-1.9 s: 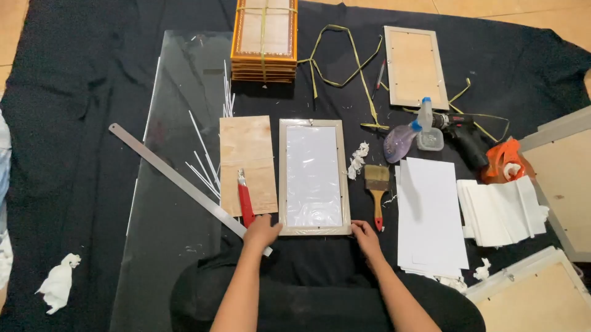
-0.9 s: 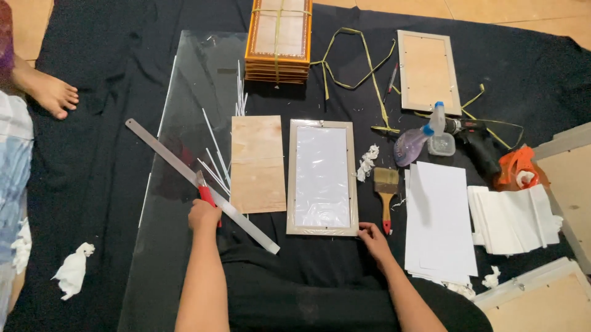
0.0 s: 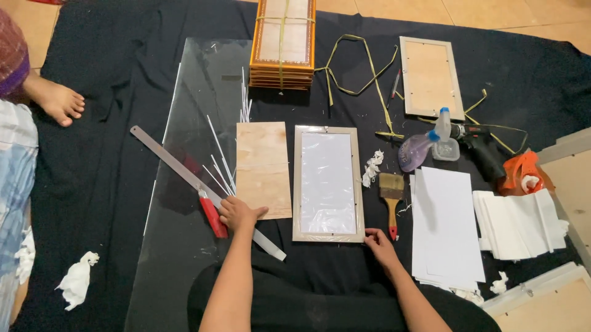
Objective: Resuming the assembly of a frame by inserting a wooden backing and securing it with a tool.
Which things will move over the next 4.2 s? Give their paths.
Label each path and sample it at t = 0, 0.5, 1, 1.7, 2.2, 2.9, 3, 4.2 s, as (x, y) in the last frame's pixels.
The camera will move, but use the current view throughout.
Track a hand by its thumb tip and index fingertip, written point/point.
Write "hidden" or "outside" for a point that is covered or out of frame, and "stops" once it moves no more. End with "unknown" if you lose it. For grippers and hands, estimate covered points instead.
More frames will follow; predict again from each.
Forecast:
wooden backing board: (263, 170) (266, 168) (269, 168) (269, 169) (269, 164) (241, 139) (235, 143) (247, 167)
long steel ruler: (205, 191) (205, 191) (205, 191) (195, 186) (198, 181) stops
left hand: (268, 208)/(235, 202) (264, 204)/(232, 196) (282, 224)/(275, 218) (266, 209)/(256, 219) (261, 199)/(262, 205) (244, 197)/(242, 196) (239, 194)/(237, 204) (249, 197)/(248, 205)

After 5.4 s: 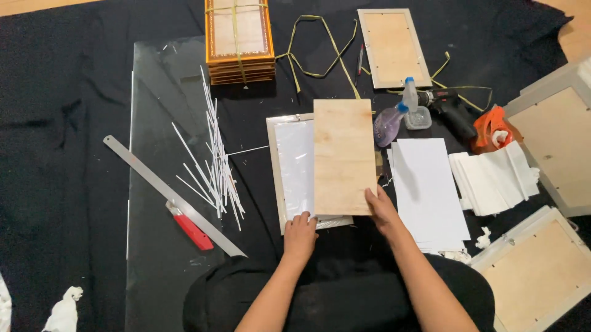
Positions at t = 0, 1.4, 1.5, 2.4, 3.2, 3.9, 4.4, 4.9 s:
wooden backing board: (344, 157) (330, 182) (324, 180) (327, 159) (308, 169) stops
left hand: (316, 236)/(315, 220) (304, 212)/(305, 218) (306, 221)/(300, 215) (307, 229)/(313, 215) (311, 225)/(316, 220) (311, 222)/(318, 216) (308, 226)/(313, 224) (307, 227)/(313, 227)
right hand: (364, 184)/(366, 177) (352, 208)/(351, 202) (346, 203)/(346, 196) (348, 186)/(348, 182) (331, 187)/(332, 182) (329, 190)/(334, 177) stops

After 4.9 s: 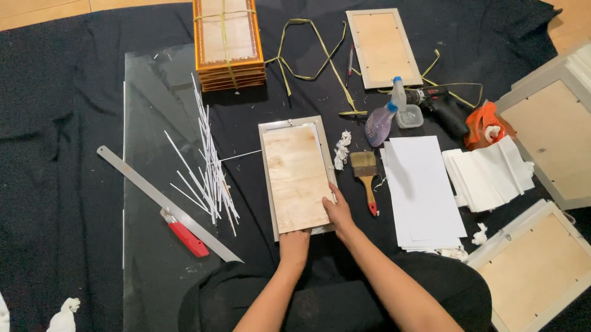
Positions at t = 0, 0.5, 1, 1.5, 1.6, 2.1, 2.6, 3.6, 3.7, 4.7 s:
wooden backing board: (298, 177) (338, 145) (348, 147) (301, 175) (299, 170) (299, 154) (298, 168) (299, 174) stops
left hand: (302, 233)/(308, 232) (303, 234)/(310, 222) (297, 223)/(301, 221) (309, 238)/(312, 225) (308, 235)/(311, 224) (306, 234)/(309, 222) (307, 228)/(308, 227) (305, 233)/(314, 219) stops
right hand: (324, 197)/(330, 182) (363, 172)/(367, 162) (373, 172)/(371, 169) (334, 190)/(333, 187) (330, 188)/(330, 183) (325, 180)/(325, 177) (326, 193)/(330, 188) (325, 197)/(330, 184) (326, 197)/(330, 186) (327, 197)/(328, 180)

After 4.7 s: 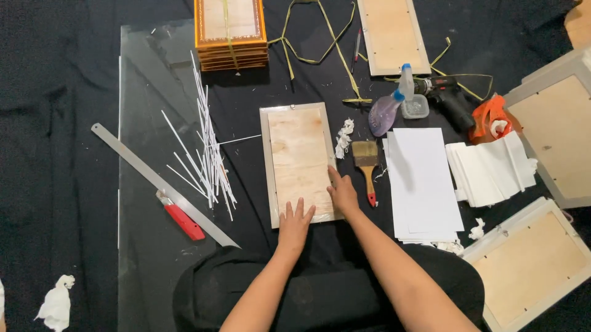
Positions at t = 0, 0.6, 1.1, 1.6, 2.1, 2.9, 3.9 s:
left hand: (303, 222)/(313, 208) (301, 222)/(309, 205) (297, 218)/(302, 201) (296, 221)/(302, 202) (277, 168)/(271, 151) (274, 160)/(270, 123) (280, 211)/(266, 192)
right hand: (329, 186)/(330, 168) (328, 186)/(327, 170) (321, 183)/(325, 171) (308, 142)/(316, 126) (307, 145)/(316, 125) (316, 149)/(315, 126) (327, 196)/(329, 178)

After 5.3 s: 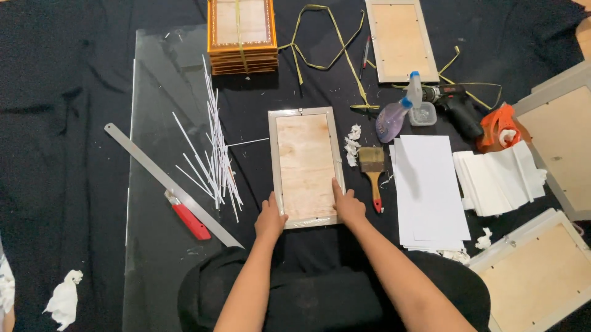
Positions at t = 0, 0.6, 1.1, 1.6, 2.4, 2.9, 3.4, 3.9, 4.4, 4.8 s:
red utility knife: (187, 217) (187, 217) (187, 217) (187, 215) (321, 189) (354, 176) (353, 179) (349, 203) stops
left hand: (286, 215)/(273, 194) (287, 212)/(272, 194) (221, 193)/(216, 189) (197, 217)/(182, 222) (318, 182)/(321, 180) (287, 191)/(267, 173) (290, 195)/(275, 172) (295, 199)/(276, 172) stops
right hand: (334, 204)/(336, 180) (385, 202)/(383, 199) (377, 201)/(381, 202) (376, 201)/(381, 202) (318, 193)/(316, 175) (351, 175)/(356, 177) (352, 177)/(353, 180) (353, 190)/(349, 194) (348, 193)/(341, 202) (348, 193)/(342, 202)

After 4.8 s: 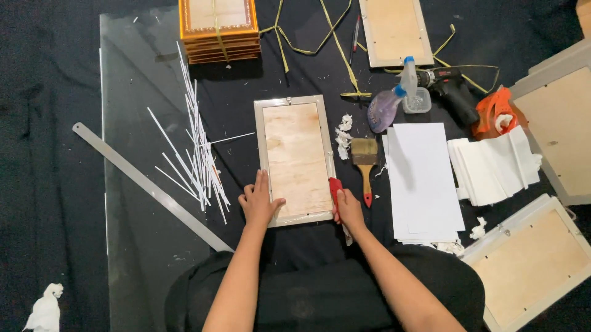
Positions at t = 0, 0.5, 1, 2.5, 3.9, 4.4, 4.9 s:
red utility knife: (338, 203) (338, 205) (336, 205) (332, 192) (337, 217) (318, 215) (315, 214)
right hand: (340, 190)/(334, 199) (340, 192)/(333, 203) (338, 193)/(332, 205) (330, 197)/(334, 201) (317, 227)/(312, 215) (315, 215)/(316, 214) (313, 211)/(319, 213)

